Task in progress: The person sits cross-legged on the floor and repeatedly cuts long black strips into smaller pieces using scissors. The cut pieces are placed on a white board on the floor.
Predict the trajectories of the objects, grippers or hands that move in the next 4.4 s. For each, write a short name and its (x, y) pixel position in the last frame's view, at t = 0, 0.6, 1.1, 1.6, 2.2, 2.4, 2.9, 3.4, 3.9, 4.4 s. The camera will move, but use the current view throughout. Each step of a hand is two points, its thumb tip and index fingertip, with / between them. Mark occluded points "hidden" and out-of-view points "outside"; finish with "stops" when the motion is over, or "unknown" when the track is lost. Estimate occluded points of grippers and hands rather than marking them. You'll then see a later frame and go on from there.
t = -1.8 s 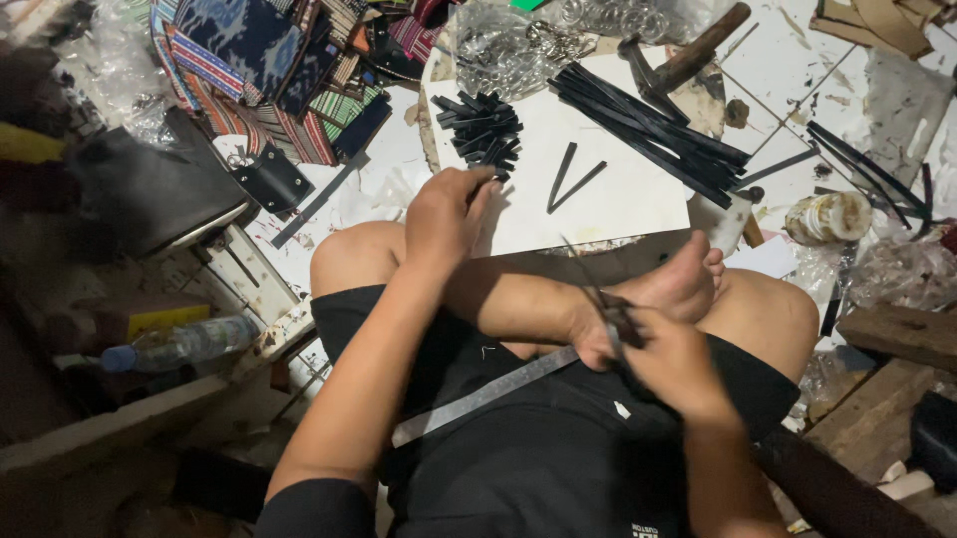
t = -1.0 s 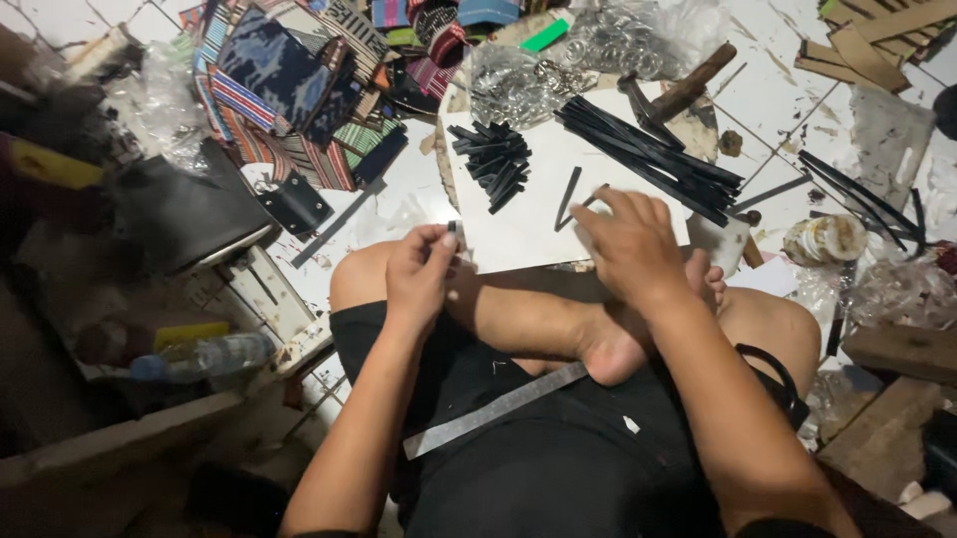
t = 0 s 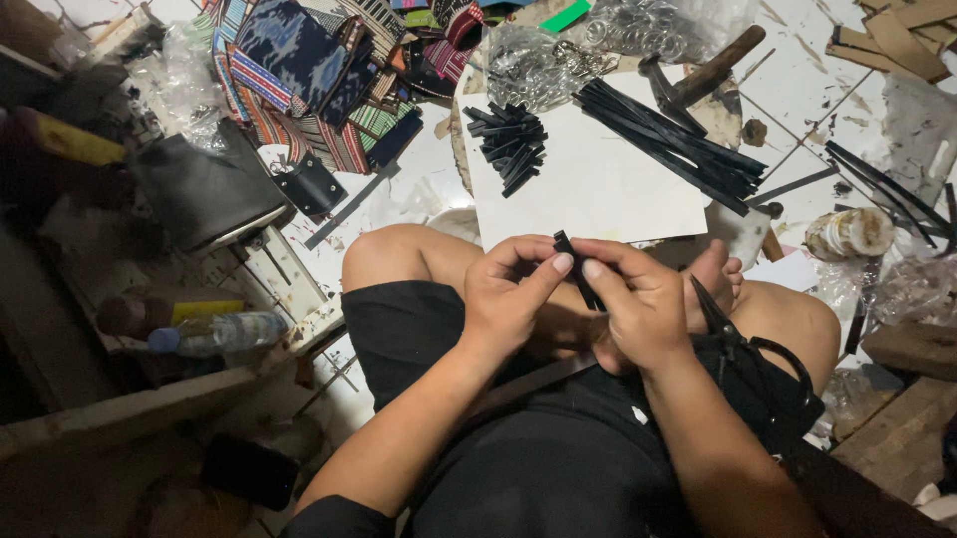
black scissors: (739, 350) (739, 350) (739, 350) (739, 350) (739, 350) (739, 350) (739, 350) (723, 311) (723, 361) (598, 315)
pair of short black strips: (577, 269) (592, 306) (575, 294) (579, 289) (597, 296) (600, 297) (601, 305) (586, 235) (585, 213) (591, 227)
left hand: (569, 262)/(556, 256) (575, 292)/(570, 269) (574, 305)/(570, 262) (555, 293)/(553, 268) (575, 306)/(576, 278) (584, 309)/(582, 275) (592, 313)/(594, 295) (562, 249)/(564, 253) (561, 226)/(564, 233) (561, 232)/(560, 232)
right hand: (586, 262)/(578, 245) (587, 291)/(590, 275) (583, 301)/(588, 288) (592, 307)/(599, 274) (595, 299)/(602, 291) (604, 300)/(607, 296) (610, 311)/(609, 306) (723, 330)/(739, 334) (725, 398)/(736, 401) (564, 333)/(577, 337)

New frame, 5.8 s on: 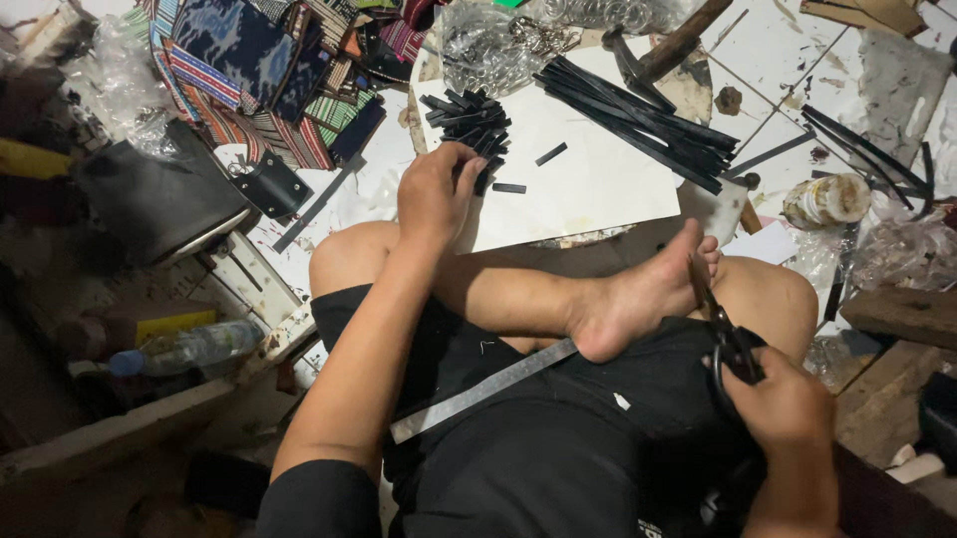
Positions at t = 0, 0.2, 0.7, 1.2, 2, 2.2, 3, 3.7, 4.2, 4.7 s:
long black strip: hidden hidden hidden hidden hidden hidden (614, 132) (594, 107) (523, 239) (523, 258)
long black strip: hidden hidden hidden hidden hidden hidden hidden (607, 100) (539, 229) (527, 254)
small black strip piece: (552, 154) (552, 154) (552, 154) (544, 170) (474, 168) (473, 159) hidden hidden hidden hidden
small black strip piece: (510, 188) (510, 188) (510, 188) (510, 188) (477, 174) (474, 165) hidden hidden hidden hidden
left hand: (479, 162)/(473, 162) (445, 152)/(441, 156) (368, 224)/(368, 212) (374, 215)/(376, 206) (373, 210)/(375, 201) (375, 212)/(374, 201) (376, 216)/(373, 209) (368, 212)/(363, 204) (474, 219)/(473, 205) (495, 241)/(488, 225)
right hand: (714, 363)/(741, 367) (718, 385)/(745, 373) (618, 262)/(612, 241) (552, 181)/(547, 173) (493, 174)/(485, 176) (488, 170)/(476, 166) (632, 158)/(638, 151) (623, 162)/(623, 157) (581, 276)/(574, 265) (552, 305)/(541, 294)

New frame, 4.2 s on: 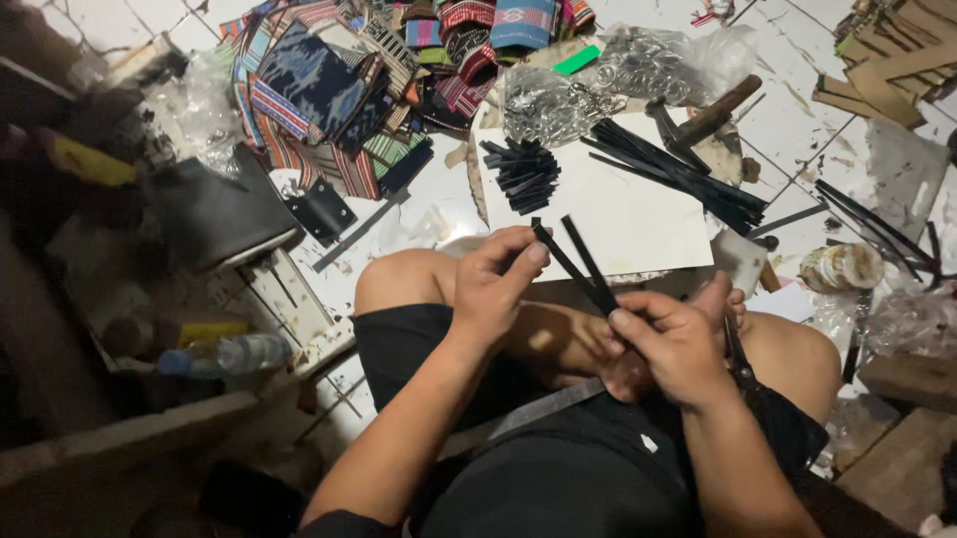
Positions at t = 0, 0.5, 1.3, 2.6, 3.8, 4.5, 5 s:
long black strip: (577, 273) (577, 290) (586, 342) (610, 344) (559, 324) (472, 304) (468, 302)
long black strip: (589, 266) (581, 287) (589, 344) (621, 333) (643, 304) (740, 312) (731, 331)
left hand: (537, 251)/(535, 239) (555, 272)/(546, 258) (575, 335)/(578, 304) (600, 373)/(608, 348) (535, 303)/(542, 291) (405, 258)/(409, 252) (401, 258)/(405, 249)
right hand: (628, 313)/(620, 302) (601, 337)/(590, 327) (603, 370)/(590, 369) (638, 343)/(622, 319) (649, 310)/(651, 291) (739, 316)/(743, 307) (738, 313)/(740, 310)

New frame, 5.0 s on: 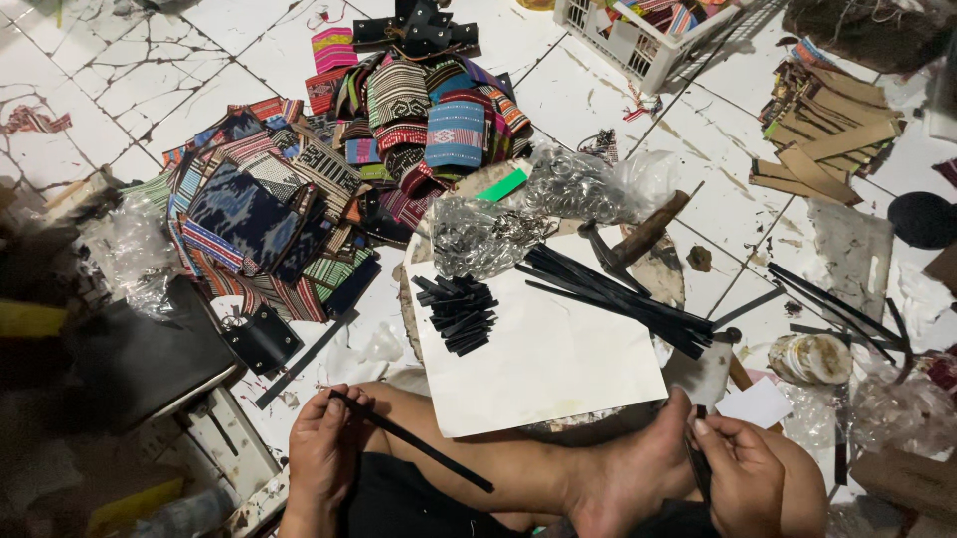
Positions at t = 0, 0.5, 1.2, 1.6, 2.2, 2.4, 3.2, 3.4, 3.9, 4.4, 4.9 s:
long black strip: (414, 442) (416, 441) (417, 453) (455, 485) (520, 487) (520, 484) (521, 489) (522, 490) (521, 486) (523, 487) (531, 513)
long black strip: (700, 448) (702, 450) (711, 456) (647, 467) (529, 486) (526, 486) (524, 492) (526, 494) (524, 488) (526, 489) (534, 515)
left hand: (337, 404)/(341, 390) (340, 405)/(343, 392) (344, 407)/(344, 393) (431, 474)/(433, 449) (512, 493)/(514, 468) (514, 493)/(517, 470) (520, 501)/(523, 473) (522, 502)/(521, 476) (521, 500)/(521, 473) (522, 503)/(521, 479) (525, 530)/(524, 498)
right hand: (703, 427)/(706, 422) (702, 425)/(708, 411) (717, 427)/(722, 421) (669, 450)/(676, 434) (540, 498)/(546, 482) (536, 497)/(538, 479) (533, 495)/(532, 485) (532, 496)/(531, 486) (531, 491)/(532, 483) (535, 493)/(537, 470) (543, 520)/(547, 490)

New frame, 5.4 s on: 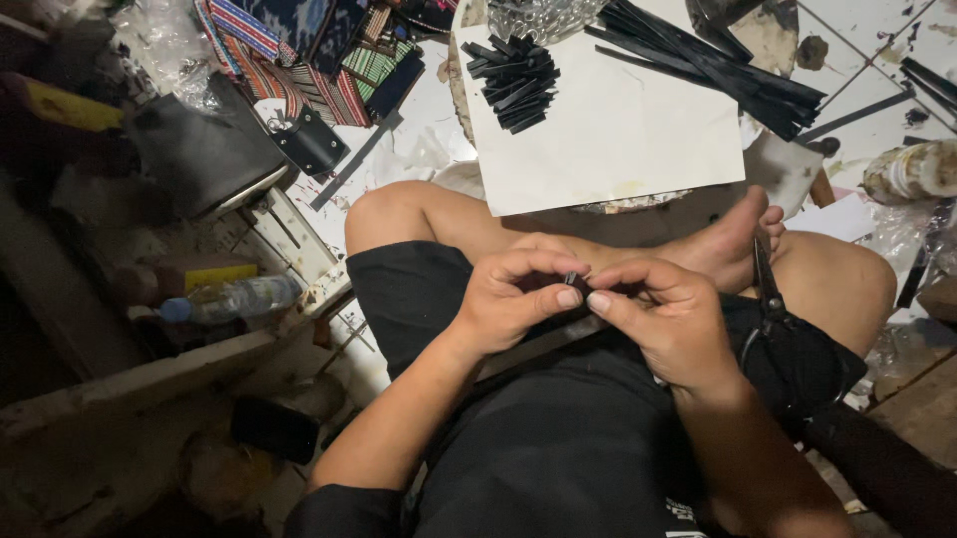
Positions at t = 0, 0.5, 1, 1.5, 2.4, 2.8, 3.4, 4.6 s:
black scissors: (773, 311) (773, 311) (773, 311) (773, 311) (761, 265) (767, 320) (601, 294) (623, 281)
long black strip: (577, 284) (579, 289) (567, 294) (566, 294) (639, 161) (628, 151) (626, 174) (637, 126)
long black strip: (580, 285) (582, 291) (569, 297) (569, 295) (639, 161) (628, 151) (626, 177) (637, 131)
left hand: (579, 299)/(579, 266) (581, 305)/(582, 276) (549, 293)/(553, 267) (547, 300)/(551, 271) (560, 208)/(561, 214) (543, 192)/(540, 202) (553, 211)/(553, 210) (523, 145)/(523, 133)
right hand: (590, 297)/(598, 273) (587, 298)/(594, 274) (589, 318)/(579, 294) (578, 312)/(581, 291) (762, 266)/(781, 278) (760, 365)/(792, 363) (573, 316)/(587, 311) (602, 312)/(617, 290)

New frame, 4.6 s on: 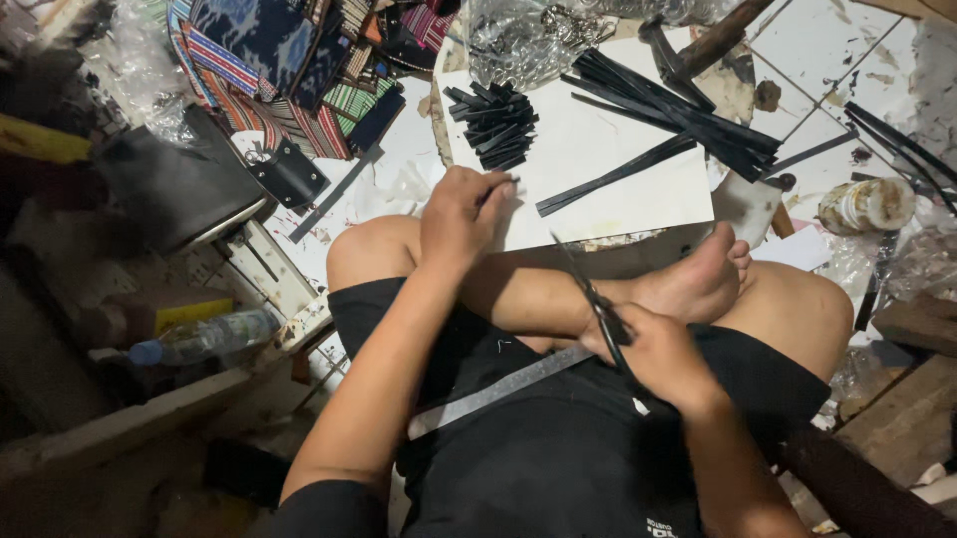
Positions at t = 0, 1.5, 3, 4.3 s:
black scissors: (606, 317) hidden (742, 359) (742, 359)
long black strip: (616, 173) (629, 212) (598, 306) (551, 304)
long black strip: (616, 178) (629, 212) (597, 306) (554, 307)
left hand: (508, 188)/(507, 177) (476, 208)/(475, 187) (545, 294)/(549, 283) (547, 317)/(546, 282)
right hand: (587, 348)/(600, 326) (573, 210)/(573, 202) (578, 308)/(574, 296) (567, 313)/(572, 298)

